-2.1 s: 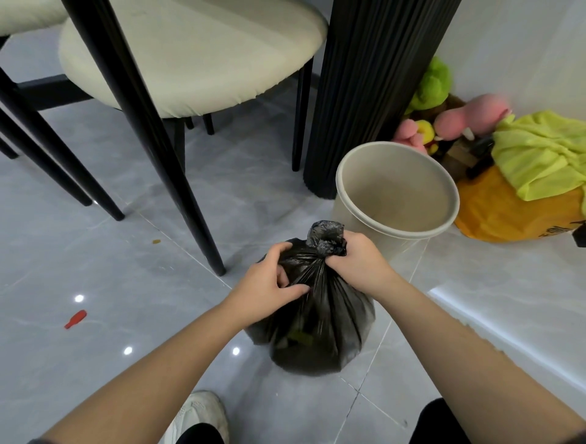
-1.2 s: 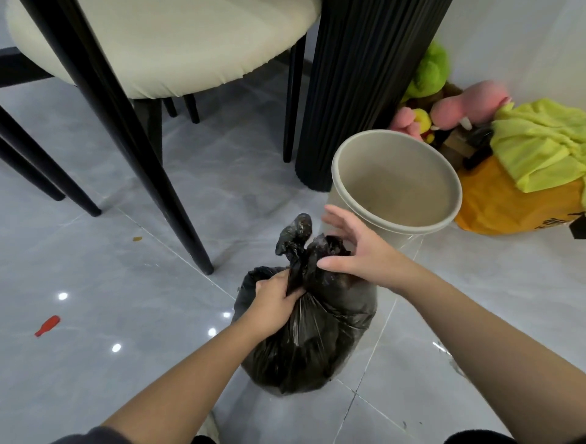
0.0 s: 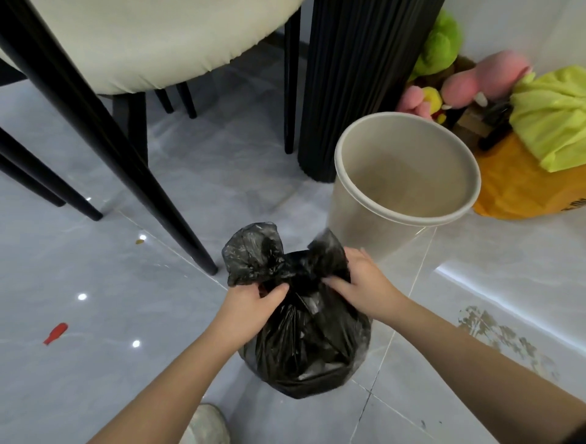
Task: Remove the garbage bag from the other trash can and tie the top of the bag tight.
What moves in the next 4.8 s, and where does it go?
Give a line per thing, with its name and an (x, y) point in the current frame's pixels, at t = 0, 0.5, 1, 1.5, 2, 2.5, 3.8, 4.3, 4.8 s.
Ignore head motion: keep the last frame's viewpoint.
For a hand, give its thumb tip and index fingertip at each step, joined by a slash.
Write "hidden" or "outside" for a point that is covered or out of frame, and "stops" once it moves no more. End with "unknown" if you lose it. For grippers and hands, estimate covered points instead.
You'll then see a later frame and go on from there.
black garbage bag: (304, 325) (301, 322) (300, 332) (295, 325) (311, 311) (307, 335) (296, 306) (298, 322) (328, 341)
left hand: (286, 283)/(286, 289) (272, 272)/(268, 275) (292, 261)/(291, 272) (272, 297)/(269, 270) (269, 298)/(269, 278) (269, 286)/(272, 258) (276, 283)/(280, 286) (263, 267)/(261, 272) (274, 302)/(270, 308)
right hand: (317, 278)/(320, 256) (317, 256)/(304, 248) (276, 300)/(268, 284) (286, 262)/(280, 259) (302, 245)/(298, 246) (304, 224)/(302, 239) (300, 235)/(280, 256) (283, 254)/(276, 262) (303, 233)/(297, 248)

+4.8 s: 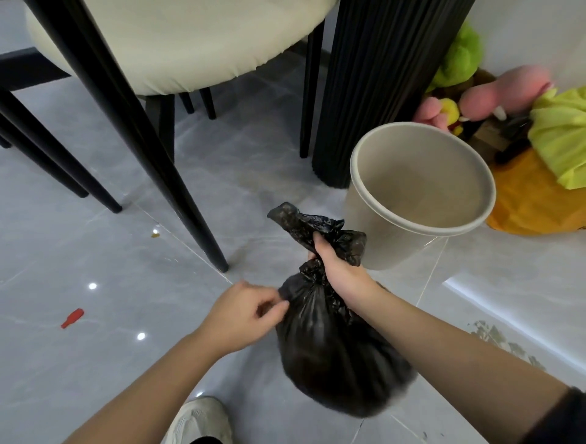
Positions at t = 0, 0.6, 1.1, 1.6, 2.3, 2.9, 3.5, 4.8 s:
black garbage bag: (335, 343) (308, 341) (301, 328) (314, 317) (314, 330) (308, 327) (304, 327) (303, 327)
left hand: (285, 301)/(279, 307) (273, 283)/(279, 265) (273, 294)/(280, 265) (281, 305)/(280, 292) (261, 291)/(265, 284) (277, 297)/(273, 290) (265, 278)/(271, 295) (259, 301)/(264, 306)
right hand: (316, 236)/(309, 251) (292, 237)/(285, 248) (289, 242)/(284, 257) (311, 225)/(304, 233) (297, 249)/(295, 268) (285, 308)/(281, 284) (275, 303)/(267, 298) (287, 305)/(281, 298)

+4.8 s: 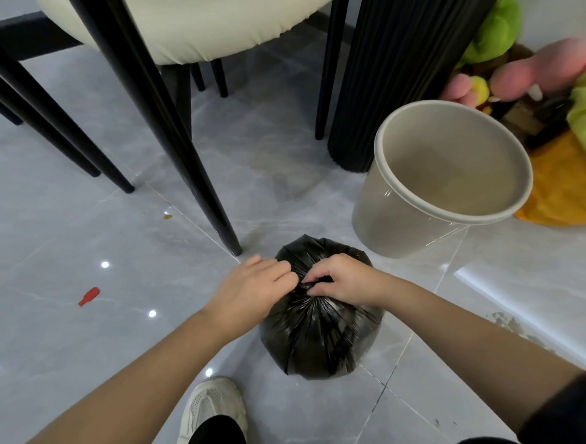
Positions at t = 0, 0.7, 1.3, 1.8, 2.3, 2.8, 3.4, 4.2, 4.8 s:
black garbage bag: (320, 313) (324, 312) (328, 312) (334, 312) (327, 307) (323, 314) (331, 319) (340, 322) (338, 312)
left hand: (276, 286)/(282, 291) (287, 296)/(281, 287) (288, 282)/(291, 288) (318, 275)/(312, 294) (296, 277)/(296, 293) (284, 298)/(290, 298) (349, 278)/(359, 282) (316, 269)/(314, 266) (328, 284)/(333, 287)
right hand: (305, 291)/(298, 283) (309, 285)/(303, 278) (309, 279)/(312, 282) (323, 275)/(306, 274) (318, 269)/(311, 270) (336, 290)/(325, 297) (353, 302)/(359, 315) (346, 280)/(348, 278) (340, 277)/(337, 276)

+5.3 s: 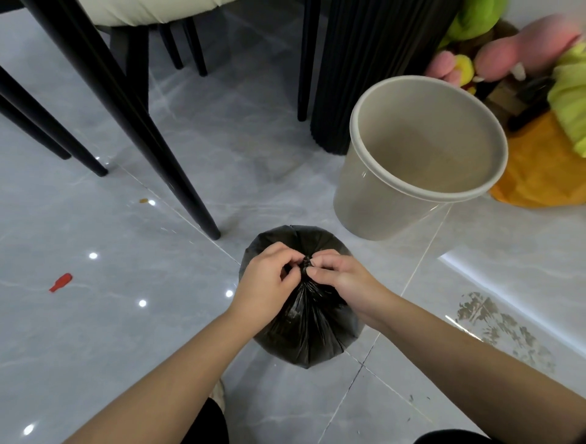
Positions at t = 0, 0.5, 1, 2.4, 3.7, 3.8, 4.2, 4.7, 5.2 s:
black garbage bag: (304, 298) (303, 295) (302, 293) (291, 292) hidden hidden hidden hidden hidden
left hand: (298, 266)/(306, 261) (297, 271)/(298, 280) (294, 270)/(300, 258) (280, 273)/(287, 270) unknown
right hand: (304, 272)/(308, 278) (310, 266)/(306, 266) (305, 284)/(305, 272) (297, 278)/(294, 277) unknown

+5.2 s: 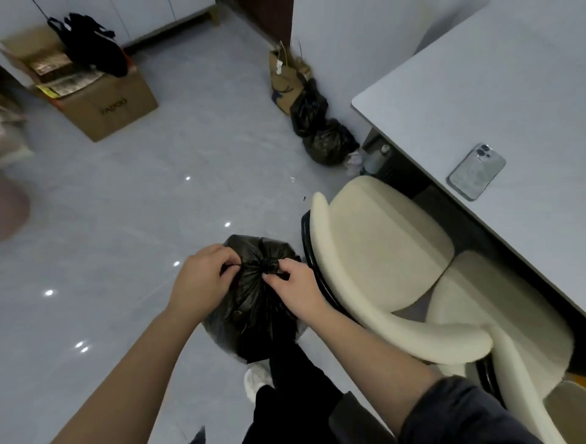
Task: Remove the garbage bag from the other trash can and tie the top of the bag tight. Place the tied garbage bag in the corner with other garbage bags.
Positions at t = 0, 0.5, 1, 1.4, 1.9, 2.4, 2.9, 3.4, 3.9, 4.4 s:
black garbage bag: (254, 298) (241, 142) (279, 96) (286, 119) (289, 129) (288, 130) (288, 135) (285, 140) (290, 140) (291, 140)
left hand: (234, 270)/(236, 269) (225, 123)/(226, 120) (271, 84)/(271, 85) (279, 110)/(281, 113) (288, 120)/(288, 115) (283, 119)/(278, 115) (291, 129)/(289, 129) (278, 128)/(268, 128) (288, 126)/(277, 128) (288, 125)/(281, 127)
right hand: (264, 274)/(264, 275) (246, 132)/(251, 139) (281, 94)/(282, 98) (285, 119)/(285, 116) (293, 127)/(292, 130) (294, 134)/(298, 131) (296, 143)/(308, 145) (310, 143)/(320, 150) (313, 146)/(322, 153) (316, 145)/(325, 151)

